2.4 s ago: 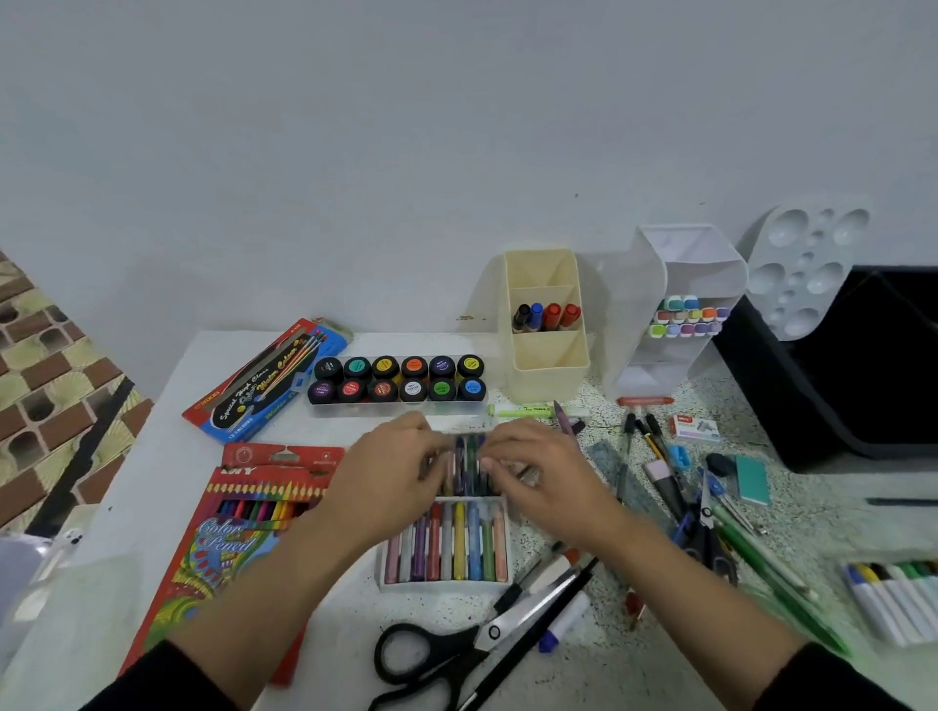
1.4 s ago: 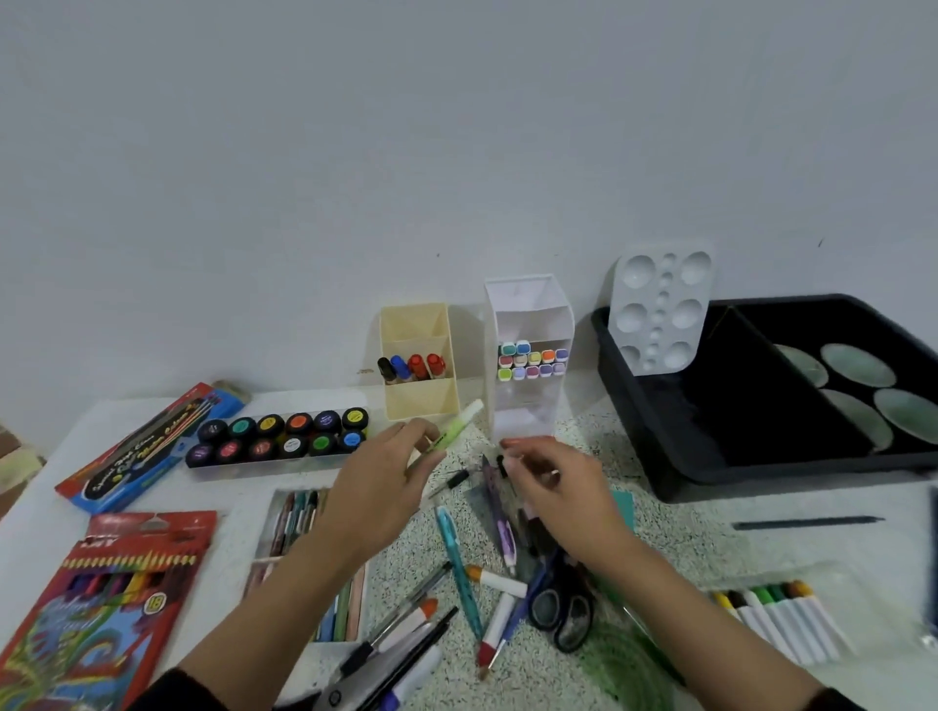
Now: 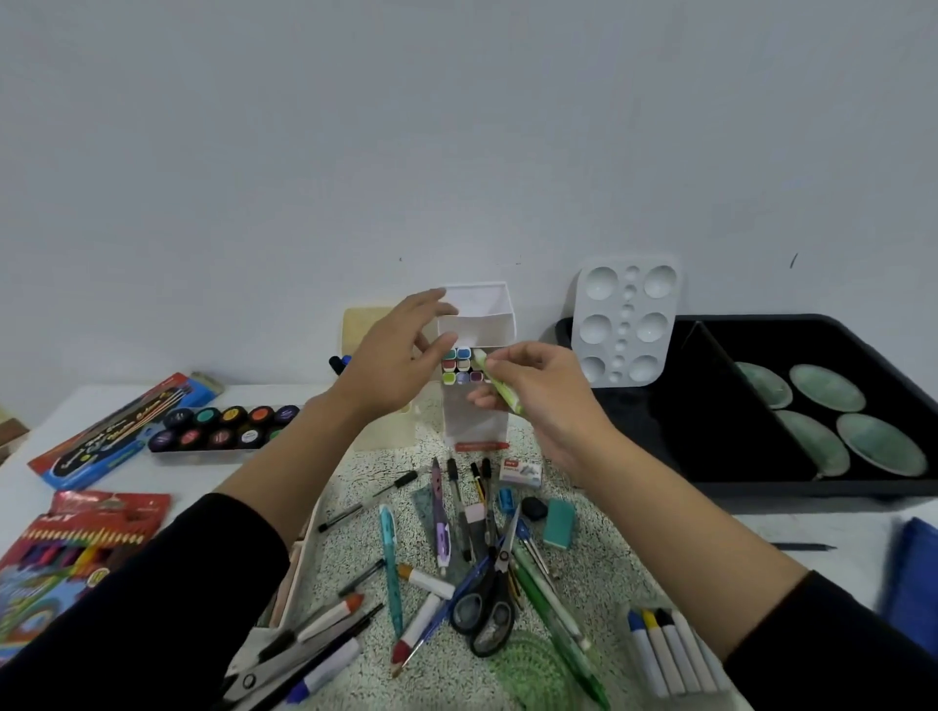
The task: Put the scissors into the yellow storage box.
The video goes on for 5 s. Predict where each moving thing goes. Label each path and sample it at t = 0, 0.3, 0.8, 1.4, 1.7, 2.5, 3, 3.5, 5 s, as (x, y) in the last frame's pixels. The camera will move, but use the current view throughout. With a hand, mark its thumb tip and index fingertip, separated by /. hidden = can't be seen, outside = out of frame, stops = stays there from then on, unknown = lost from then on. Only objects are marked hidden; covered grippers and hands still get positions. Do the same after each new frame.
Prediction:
lime green and white marker: (500, 384) (498, 356) (486, 356) (479, 352) stops
slim black pen: (459, 506) (459, 506) (459, 506) (459, 506) (459, 506) (459, 506) (459, 506) (455, 473) (346, 413)
left hand: (452, 333)/(457, 309) (456, 335)/(458, 313) (455, 337)/(460, 314) (455, 335)/(457, 310) (453, 334)/(456, 309) (432, 434)/(443, 416) (450, 532)/(465, 514) (462, 550)/(477, 518) (330, 414)/(334, 403)
right hand: (491, 365)/(488, 367) (463, 358)/(474, 343) (478, 362)/(478, 349) (488, 355)/(477, 336) (485, 354)/(477, 337) (491, 437)/(476, 431) (505, 516)/(476, 507) (506, 525)/(492, 511) (357, 419)/(364, 396)

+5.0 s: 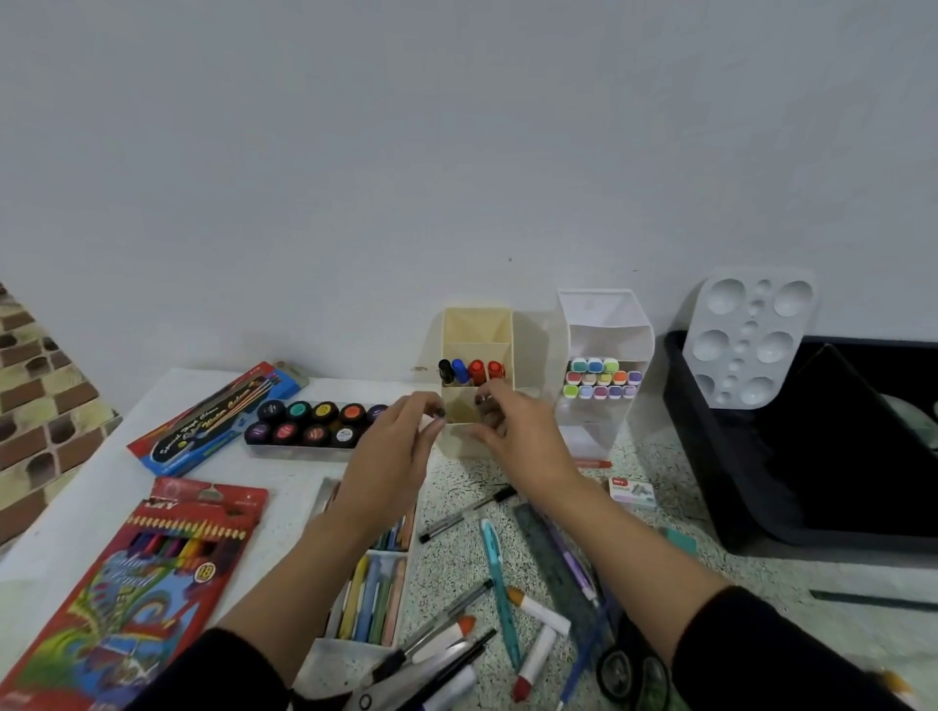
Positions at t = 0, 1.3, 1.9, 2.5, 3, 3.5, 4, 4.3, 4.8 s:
small black scissors: (630, 660) (630, 660) (630, 660) (630, 660) (630, 660) (630, 660) (671, 643) (706, 543) (687, 470)
clear pen with black cap: (466, 513) (488, 503) (466, 424) (460, 417) (461, 414) (443, 415) stops
black capped pen: hidden (548, 504) (536, 402) (493, 409) (487, 421) (478, 417) stops
left hand: (442, 421)/(443, 410) (501, 504)/(489, 498) (463, 431)/(461, 420) (491, 430)/(486, 410) (458, 430)/(459, 404) (545, 586)/(544, 575) (579, 576)/(579, 554) (608, 588)/(616, 556) (576, 563)/(569, 549)
right hand: (465, 428)/(472, 403) (581, 465)/(582, 464) (546, 393)/(529, 390) (489, 412)/(480, 409) (520, 439)/(495, 425) (605, 561)/(586, 571) (669, 625)/(639, 633) (667, 539)/(675, 533) (663, 457)/(658, 457)

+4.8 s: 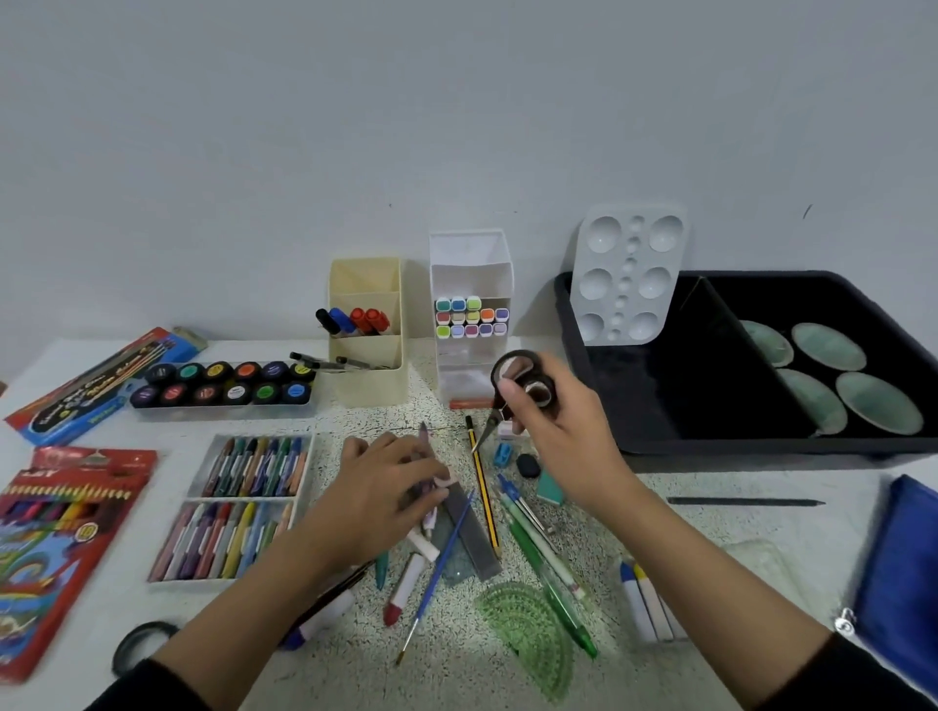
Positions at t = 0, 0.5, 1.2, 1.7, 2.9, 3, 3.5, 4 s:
small black scissors: (516, 390) (368, 254) (335, 277) (252, 390) (240, 436) (218, 441) (193, 369) (246, 236)
large black scissors: (154, 648) (154, 648) (154, 648) (154, 648) (154, 648) (143, 658) (195, 606) (294, 199)
left hand: (444, 488)/(448, 479) (323, 367)/(299, 319) (312, 385)/(314, 338) (267, 502)/(288, 465) (225, 446)/(228, 448) (189, 441)/(196, 448) (127, 365)/(156, 379) (177, 218)/(200, 230)
right hand: (503, 381)/(503, 382) (365, 253)/(363, 244) (323, 275)/(331, 253) (286, 451)/(280, 452) (253, 622)/(267, 603) (258, 623)/(267, 605) (324, 530)/(305, 538) (371, 284)/(337, 233)

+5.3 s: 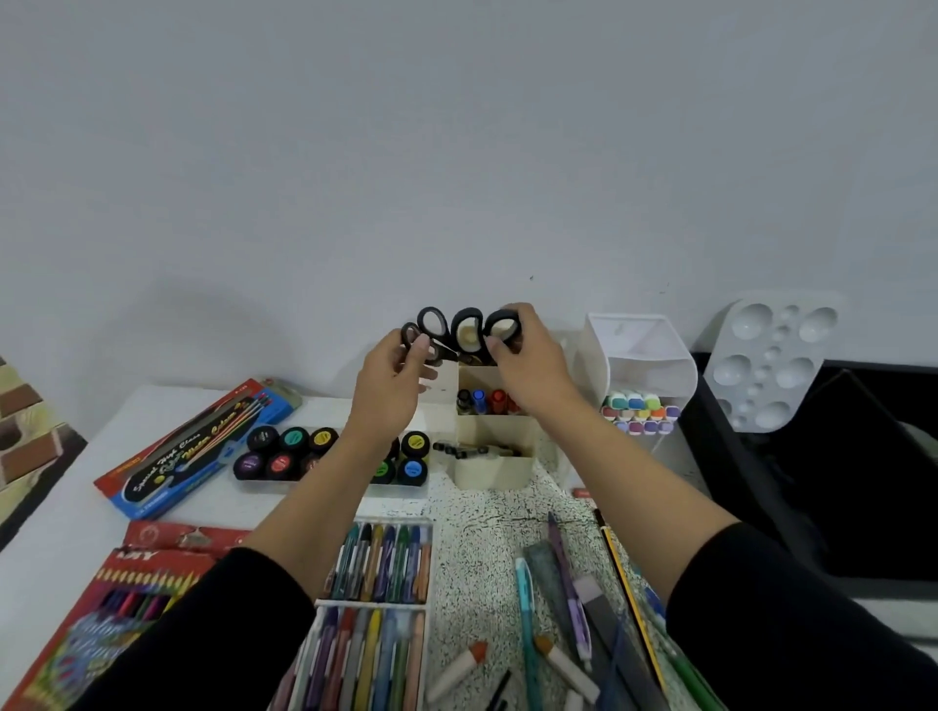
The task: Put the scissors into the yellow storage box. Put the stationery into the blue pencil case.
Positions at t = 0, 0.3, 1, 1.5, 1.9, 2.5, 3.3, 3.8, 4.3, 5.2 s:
large black scissors: (485, 340) (466, 341) stops
teal pen: (528, 630) (528, 630) (528, 630) (530, 646) (529, 642) (537, 590) outside outside outside outside
purple pen: (570, 589) (570, 589) (570, 589) (572, 571) (568, 574) (574, 583) (615, 634) stops
left hand: (420, 336)/(431, 347) (420, 352)/(429, 373) (491, 590)/(498, 587) (546, 594)/(540, 568) (550, 607)/(539, 568) (539, 548)/(543, 504) outside outside outside outside
right hand: (495, 338)/(497, 316) (490, 341)/(517, 302) (581, 570)/(570, 569) (568, 601)/(556, 548) (559, 584)/(550, 558) (582, 607)/(581, 587) outside outside outside outside

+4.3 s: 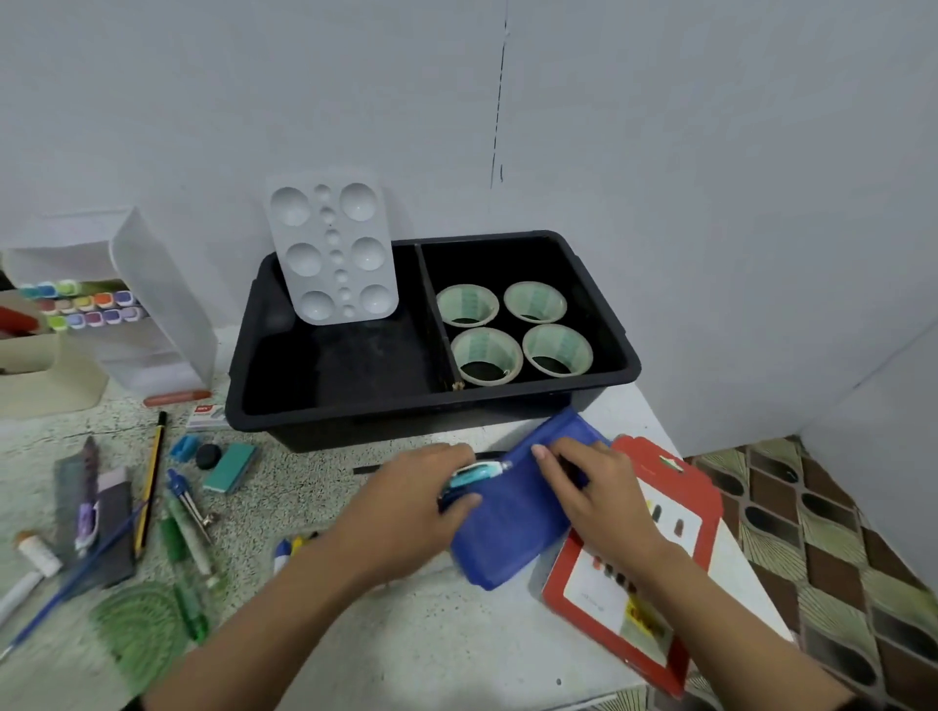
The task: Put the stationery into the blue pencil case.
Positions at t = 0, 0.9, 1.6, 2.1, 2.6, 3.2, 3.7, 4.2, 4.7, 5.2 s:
teal pen: (475, 474) (221, 482) (235, 437) (312, 479) (197, 485) outside outside outside outside outside
blue pencil case: (525, 501) (338, 500) (326, 484) (330, 501) (265, 501) (66, 481) (55, 466) (56, 467) (43, 454) (43, 464)
dark green pen: (183, 575) (183, 575) (183, 575) (183, 575) (183, 575) (183, 575) (183, 575) (162, 547) (175, 531) outside
left hand: (482, 491)/(467, 486) (240, 492)/(255, 470) (241, 444)/(288, 428) (312, 479)/(342, 462) (183, 455)/(172, 516) outside outside outside outside outside
right hand: (540, 447)/(549, 478) (387, 483)/(386, 475) (354, 475)/(346, 476) (367, 487)/(350, 491) (311, 474)/(299, 475) (109, 514)/(97, 470) (132, 546)/(145, 540) (136, 543)/(151, 530) (144, 529)/(172, 524) outside

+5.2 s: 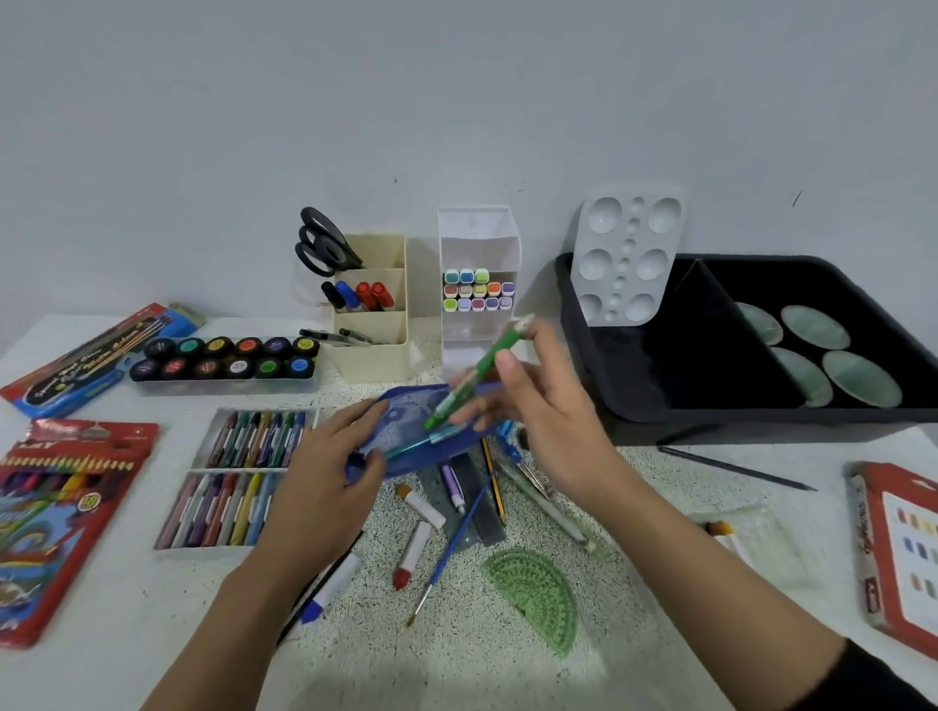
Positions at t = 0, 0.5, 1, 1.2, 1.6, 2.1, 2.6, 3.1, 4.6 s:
teal pen: (418, 443) hidden hidden hidden hidden (353, 404) (344, 401) (351, 410) hidden
blue pencil case: (425, 427) (423, 393) (406, 387) (384, 391) (363, 413) (353, 392) (359, 395) (353, 400) (361, 410)
dark green pen: (478, 375) (434, 395) (399, 411) (378, 412) (369, 432) (345, 422) (358, 410) (357, 418) hidden
pale green pen: (550, 509) (550, 509) (517, 458) (498, 415) (374, 420) hidden hidden hidden hidden
purple pen: (453, 488) (453, 488) (453, 488) (453, 488) (453, 488) (444, 464) (413, 434) (383, 408) (385, 423)
dark flat case with pink cap: (481, 506) (481, 506) (481, 506) (481, 506) (481, 506) (481, 506) (481, 506) (481, 506) (367, 415)
left hand: (376, 447)/(385, 394) (357, 423)/(368, 377) (335, 417)/(348, 365) (316, 419)/(331, 367) (296, 419)/(318, 373) (273, 420)/(292, 373) (289, 429)/(301, 366) (305, 419)/(307, 367) (311, 431)/(311, 381)
right hand: (501, 357)/(489, 354) (509, 390)/(522, 412) (527, 477)/(541, 482) (498, 422)/(497, 422) (393, 384)/(386, 381) (412, 444)/(437, 434) (415, 442)/(424, 449) (412, 371)/(407, 376) (410, 392)/(405, 397)

